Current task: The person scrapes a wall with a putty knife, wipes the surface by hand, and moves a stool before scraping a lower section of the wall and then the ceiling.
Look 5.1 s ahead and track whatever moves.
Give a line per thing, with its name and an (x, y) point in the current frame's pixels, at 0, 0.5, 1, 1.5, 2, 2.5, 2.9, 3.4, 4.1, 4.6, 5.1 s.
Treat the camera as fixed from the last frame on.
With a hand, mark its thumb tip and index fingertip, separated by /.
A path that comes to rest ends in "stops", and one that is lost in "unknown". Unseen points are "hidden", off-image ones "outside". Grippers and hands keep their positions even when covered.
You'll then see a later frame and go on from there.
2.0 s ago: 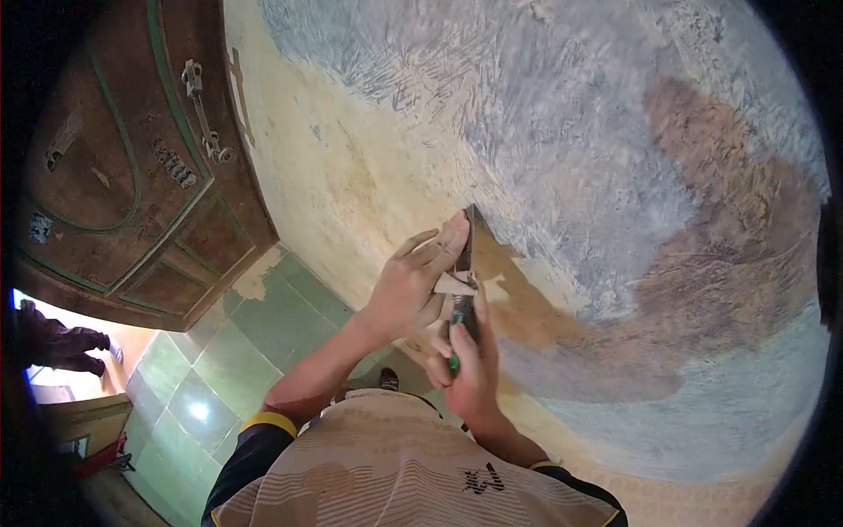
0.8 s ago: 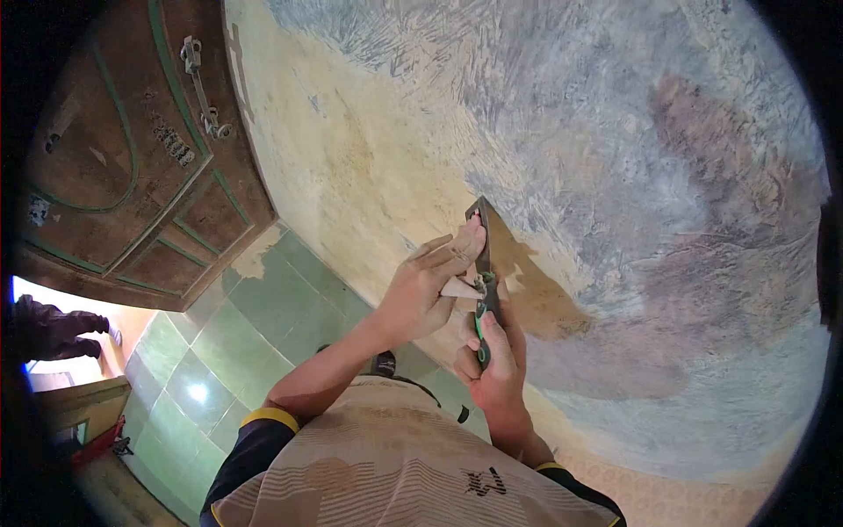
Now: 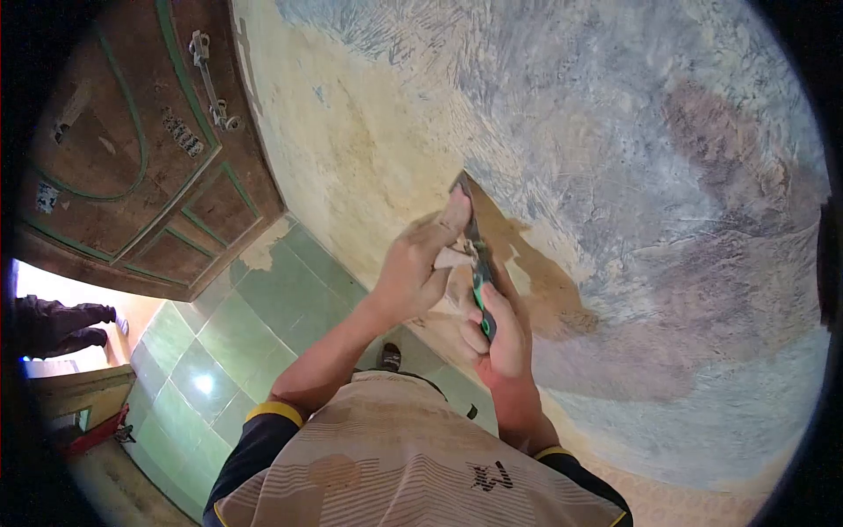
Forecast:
putty knife with green and black handle: (479, 258) (484, 258) (449, 253) (478, 256) (458, 220) (461, 243) (468, 237) (481, 242) (506, 254) (513, 283) (506, 256)
folded piece of sandpaper: (452, 258) (451, 257) (441, 229) (449, 264) (429, 224) (440, 250) (442, 244) (452, 246) (470, 255) (478, 272) (477, 254)
left hand: (447, 261)/(466, 201) (438, 263)/(469, 217) (425, 239)/(460, 181) (437, 263)/(470, 217) (427, 235)/(457, 190) (438, 249)/(468, 198) (441, 241)/(470, 206) (460, 248)/(490, 187) (480, 260)/(508, 204) (463, 278)/(511, 231) (466, 253)/(509, 202)
right hand: (489, 287)/(481, 252) (489, 287)/(484, 248) (436, 280)/(447, 240) (484, 278)/(471, 246) (466, 253)/(462, 220) (464, 266)/(461, 234) (464, 266)/(460, 233) (485, 274)/(473, 241) (520, 286)/(500, 249) (526, 307)/(508, 269) (521, 283)/(502, 248)

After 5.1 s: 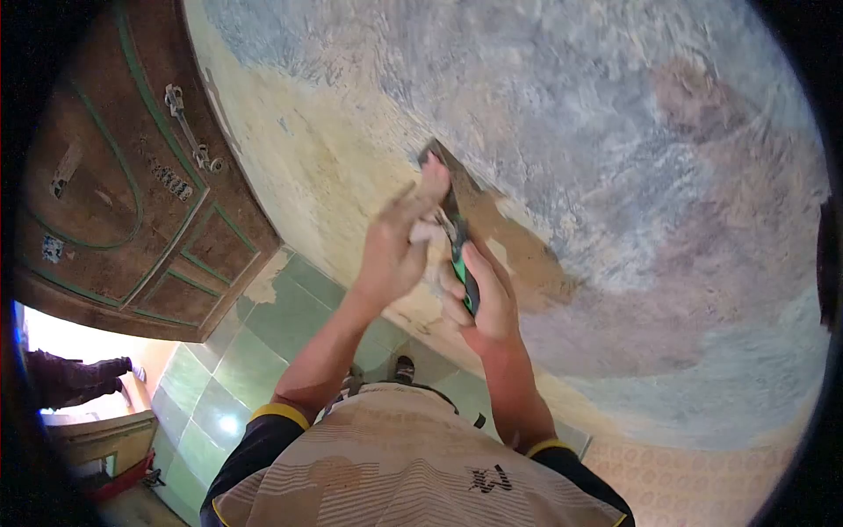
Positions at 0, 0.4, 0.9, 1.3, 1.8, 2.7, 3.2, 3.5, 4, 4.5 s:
putty knife with green and black handle: (456, 229) (457, 262) (493, 263) (495, 240) (492, 244) (472, 257) (505, 299) (559, 308) (541, 287) (486, 258)
folded piece of sandpaper: (427, 232) (449, 240) (467, 278) (465, 254) (465, 261) (453, 254) (483, 303) (521, 336) (513, 325) (444, 284)
left hand: (418, 234)/(446, 178) (443, 243)/(474, 185) (478, 274)/(496, 214) (465, 247)/(492, 188) (461, 250)/(497, 189) (447, 253)/(481, 193) (464, 300)/(508, 254) (515, 323)/(546, 281) (502, 319)/(521, 272) (455, 276)/(464, 253)
right hand: (473, 251)/(454, 225) (460, 287)/(452, 253) (504, 289)/(485, 255) (517, 260)/(486, 233) (518, 265)/(484, 232) (485, 277)/(459, 247) (510, 319)/(506, 296) (571, 345)/(572, 309) (563, 318)/(553, 288) (510, 285)/(490, 278)

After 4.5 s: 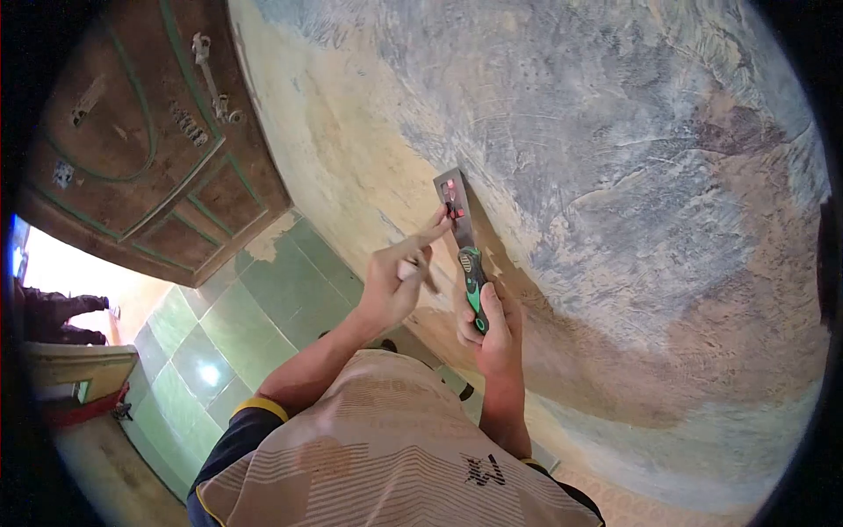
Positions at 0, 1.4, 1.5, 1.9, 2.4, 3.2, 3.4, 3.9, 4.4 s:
putty knife with green and black handle: (468, 250) (486, 289) (493, 306) (497, 300) (491, 291) (478, 265) (486, 294) (481, 292) (493, 288)
folded piece of sandpaper: (416, 269) (445, 240) (457, 255) (456, 252) (449, 238) (431, 216) (445, 238) (441, 230) (447, 226)
left hand: (430, 263)/(444, 240) (479, 227)/(489, 256) (488, 240)/(496, 257) (486, 233)/(495, 262) (480, 220)/(484, 252) (460, 196)/(471, 224) (477, 216)/(484, 234) stops
right hand: (487, 285)/(468, 273) (502, 300)/(481, 323) (505, 319)/(483, 340) (514, 347)/(501, 309) (490, 339)/(482, 339) (480, 311)/(476, 311) (482, 340)/(479, 336) (470, 340)/(471, 336) (486, 340)/(488, 341)

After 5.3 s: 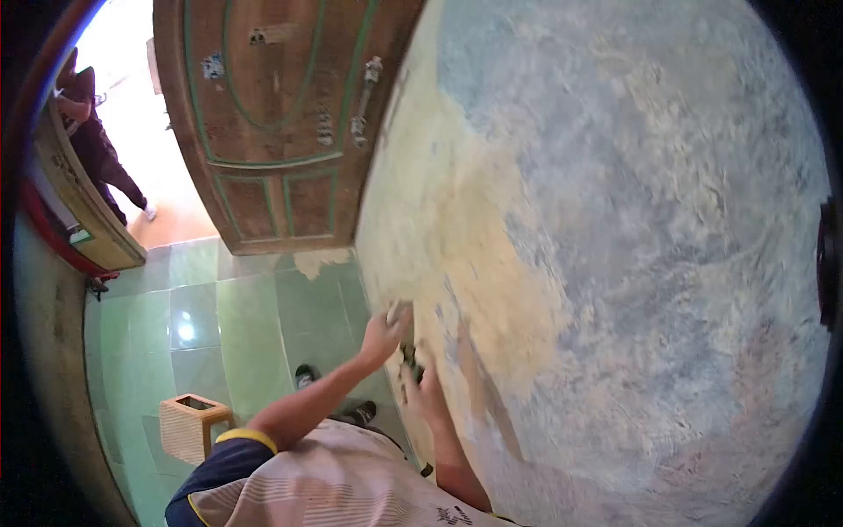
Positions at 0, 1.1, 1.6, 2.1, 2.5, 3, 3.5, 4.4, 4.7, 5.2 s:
putty knife with green and black handle: (408, 348) (202, 262) (217, 221) (179, 278) (150, 327) (132, 378) (94, 385) (100, 413) (132, 461) (168, 432)
folded piece of sandpaper: (394, 314) (201, 282) (199, 222) (171, 271) (149, 307) (124, 327) (118, 302) (113, 332) (114, 370) (136, 338)
left hand: (409, 313)/(400, 324) (195, 269)/(201, 283) (194, 228)/(196, 225) (165, 264)/(170, 263) (147, 302)/(149, 303) (125, 327)/(126, 324) (116, 303)/(120, 293) (109, 333)/(114, 326) (110, 374)/(112, 365) (135, 344)/(135, 338)
right hand: (406, 367)/(420, 345) (192, 287)/(205, 286) (200, 236)/(211, 240) (160, 269)/(163, 288) (135, 314)/(133, 330) (121, 368)/(128, 381) (95, 374)/(93, 381) (101, 404)/(97, 402) (131, 452)/(126, 453) (162, 420)/(159, 428)

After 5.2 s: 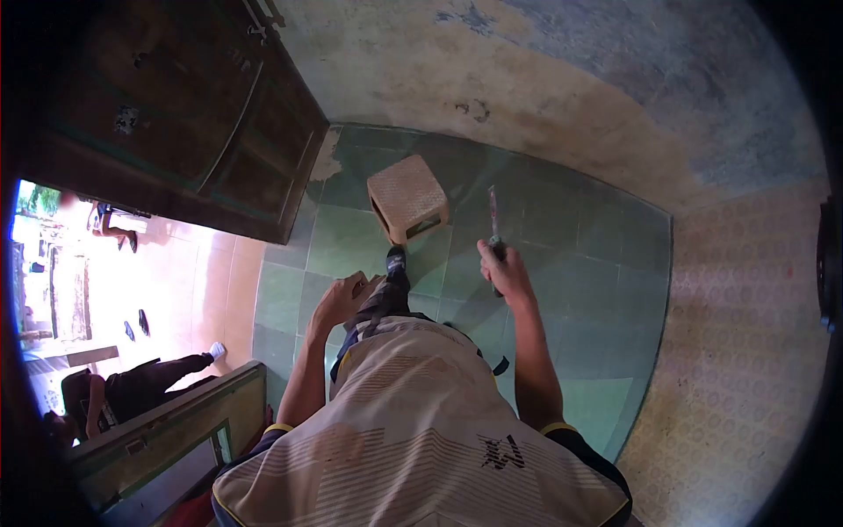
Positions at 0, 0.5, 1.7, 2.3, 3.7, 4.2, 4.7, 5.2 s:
putty knife with green and black handle: (497, 241) (469, 179) (520, 115) (475, 103) (412, 111) (412, 121) (401, 120) (436, 82)
folded piece of sandpaper: (365, 286) (364, 179) (429, 123) (367, 113) (322, 121) (328, 120) (322, 126) (314, 142)
left hand: (373, 288)/(363, 290) (368, 183)/(362, 183) (437, 125)/(426, 129) (376, 114)/(367, 119) (325, 121)/(319, 125) (330, 121)/(324, 125) (326, 127)/(320, 131) (314, 142)/(309, 145)
right hand: (482, 243)/(488, 264) (454, 178)/(462, 196) (509, 114)/(518, 130) (462, 104)/(471, 119) (400, 113)/(407, 131) (396, 120)/(405, 138) (387, 121)/(395, 137) (426, 80)/(425, 93)

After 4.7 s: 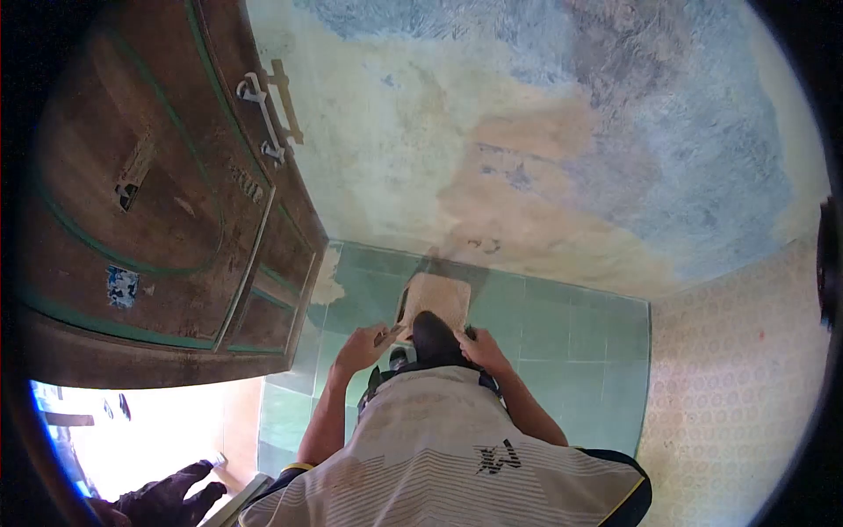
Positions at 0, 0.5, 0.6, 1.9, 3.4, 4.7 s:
putty knife with green and black handle: (469, 329) (520, 313) (527, 323) (502, 261) (506, 275) (503, 282)
folded piece of sandpaper: (387, 335) (379, 351) (375, 350) (410, 256) (388, 289) (360, 292)
left hand: (395, 340)/(385, 339) (380, 352)/(373, 352) (380, 351)/(372, 352) (411, 264)/(404, 262) (398, 293)/(390, 293) (371, 297)/(363, 292)
right hand: (456, 331)/(462, 346) (510, 309)/(508, 323) (518, 318)/(516, 331) (501, 272)/(494, 274) (506, 279)/(499, 288) (504, 288)/(497, 296)

